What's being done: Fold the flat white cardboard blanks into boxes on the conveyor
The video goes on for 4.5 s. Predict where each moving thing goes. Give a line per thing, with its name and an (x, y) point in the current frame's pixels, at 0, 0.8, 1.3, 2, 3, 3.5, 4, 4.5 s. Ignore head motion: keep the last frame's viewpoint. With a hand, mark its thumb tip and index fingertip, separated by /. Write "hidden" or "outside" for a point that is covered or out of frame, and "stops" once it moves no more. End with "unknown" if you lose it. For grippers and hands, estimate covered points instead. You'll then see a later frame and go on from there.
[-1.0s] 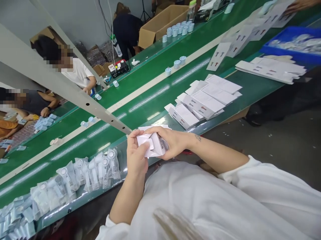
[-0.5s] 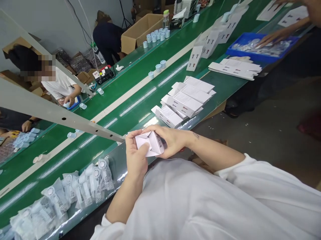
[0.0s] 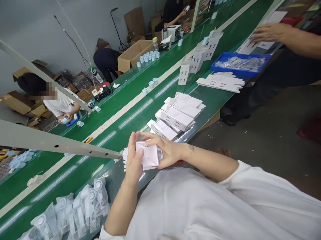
white cardboard box: (147, 155) (153, 143) (149, 142) (166, 124) stops
white cardboard box: hidden (162, 156) (162, 156) (162, 156) (145, 145) (128, 156) (107, 212) hidden
left hand: (140, 150)/(134, 133) (163, 155)/(134, 125) (155, 150)/(143, 128) (162, 127)/(158, 129) (139, 159)/(134, 161) (126, 160)/(119, 160) (123, 185)/(123, 190) (117, 193)/(98, 165)
right hand: (155, 164)/(146, 143) (152, 129)/(145, 133) (155, 123)/(147, 122) (175, 126)/(178, 127) (136, 146)/(138, 144) (144, 157)/(149, 152) (154, 193)/(123, 170) (150, 187)/(118, 163)

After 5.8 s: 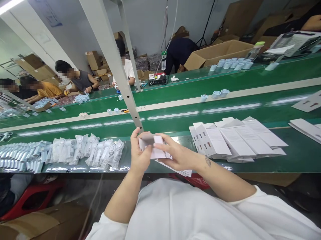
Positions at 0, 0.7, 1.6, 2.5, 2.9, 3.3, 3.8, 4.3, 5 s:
white cardboard box: (153, 145) (151, 143) (150, 146) (159, 149) (175, 145) (181, 133) (193, 141) stops
white cardboard box: hidden hidden hidden hidden hidden (187, 147) (187, 147) (174, 147) (162, 150)
left hand: (152, 143)/(138, 129) (145, 145)/(143, 144) (145, 141)/(142, 134) (161, 149)/(154, 139) (172, 154)/(171, 133) (185, 141)/(201, 142) (174, 140)/(176, 135) (158, 147)/(151, 141) (151, 158)/(151, 158)
right hand: (161, 158)/(153, 145) (160, 153)/(151, 146) (154, 161)/(151, 141) (156, 160)/(159, 136) (171, 162)/(188, 129) (199, 148)/(197, 148) (181, 154)/(180, 151) (168, 152)/(170, 145) (168, 174)/(148, 153)

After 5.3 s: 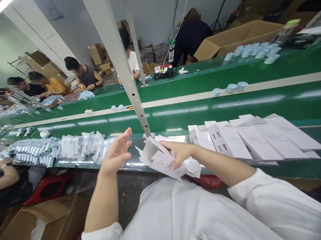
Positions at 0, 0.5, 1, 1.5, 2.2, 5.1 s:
white cardboard box: (160, 159) (154, 153) (164, 161) (164, 153) (179, 154) (213, 138)
left hand: (139, 158)/(137, 139) (151, 146)/(146, 138) (158, 153)/(155, 136) (160, 151)/(157, 142) (180, 172)/(166, 132) (208, 146)/(201, 139)
right hand: (172, 173)/(153, 152) (161, 168)/(153, 143) (166, 170)/(156, 154) (158, 164)/(160, 138) (170, 174)/(178, 137) (195, 160)/(187, 139)

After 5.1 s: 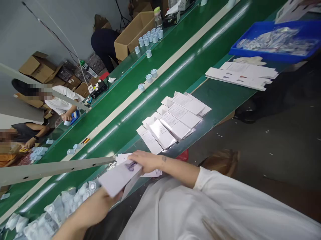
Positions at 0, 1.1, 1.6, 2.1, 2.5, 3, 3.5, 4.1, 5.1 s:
white cardboard box: (120, 177) (138, 169) (137, 170) (122, 190) (115, 213) (112, 204) (94, 202) (98, 202) (115, 192)
left hand: (114, 190)/(117, 175) (128, 171)/(129, 171) (117, 175)/(112, 173) (100, 202)/(97, 199) outside (69, 239)/(71, 208) (66, 227)/(71, 214) (73, 219)/(74, 207) (95, 211)/(92, 197)
right hand: (141, 178)/(128, 162) (137, 168)/(134, 158) (130, 172)/(130, 168) (118, 200)/(120, 198) (109, 238)/(105, 224) (107, 225)/(89, 208) (87, 234)/(69, 230) (91, 234)/(67, 217) (107, 223)/(87, 204)

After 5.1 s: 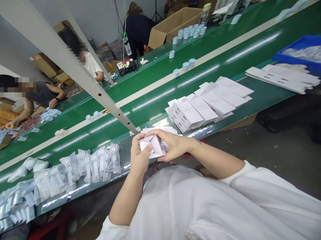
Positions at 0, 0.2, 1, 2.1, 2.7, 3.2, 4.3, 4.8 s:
white cardboard box: (152, 146) (155, 145) (214, 108) (238, 80) stops
white cardboard box: (154, 140) (154, 140) (154, 140) (163, 141) (165, 144) (158, 138) (152, 153) (142, 154)
left hand: (152, 144)/(144, 136) (146, 142)/(144, 131) (244, 125)/(283, 130) (174, 156)/(174, 145) (153, 141)/(147, 134) (143, 135)/(139, 134) (136, 157)/(125, 143) (134, 147)/(128, 146)
right hand: (159, 159)/(145, 136) (163, 158)/(151, 132) (262, 106)/(220, 104) (205, 102)/(199, 106) (158, 137)/(158, 131) (150, 138)/(156, 132) (157, 158)/(138, 150) (156, 165)/(134, 143)

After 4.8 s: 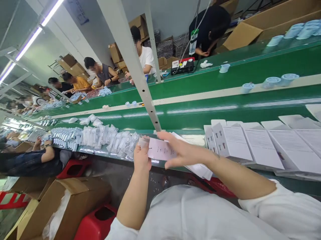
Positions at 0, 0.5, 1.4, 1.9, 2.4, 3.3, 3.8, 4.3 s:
white cardboard box: (156, 149) (166, 154) (168, 150) (176, 149) (209, 149) outside stops
white cardboard box: (200, 171) (200, 171) (200, 171) (200, 171) (192, 160) (187, 153) (185, 149) (181, 148)
left hand: (152, 140)/(148, 136) (159, 144)/(154, 135) (167, 148)/(162, 139) (177, 149)/(171, 137) (197, 145)/(211, 129) (178, 158)/(175, 143) (175, 146)/(169, 137) (169, 137)/(164, 132)
right hand: (163, 163)/(153, 137) (168, 160)/(159, 150) (167, 161)/(163, 139) (176, 160)/(174, 136) (210, 169)/(252, 134) (255, 151)/(257, 144) (183, 139)/(186, 138) (180, 145)/(187, 146)

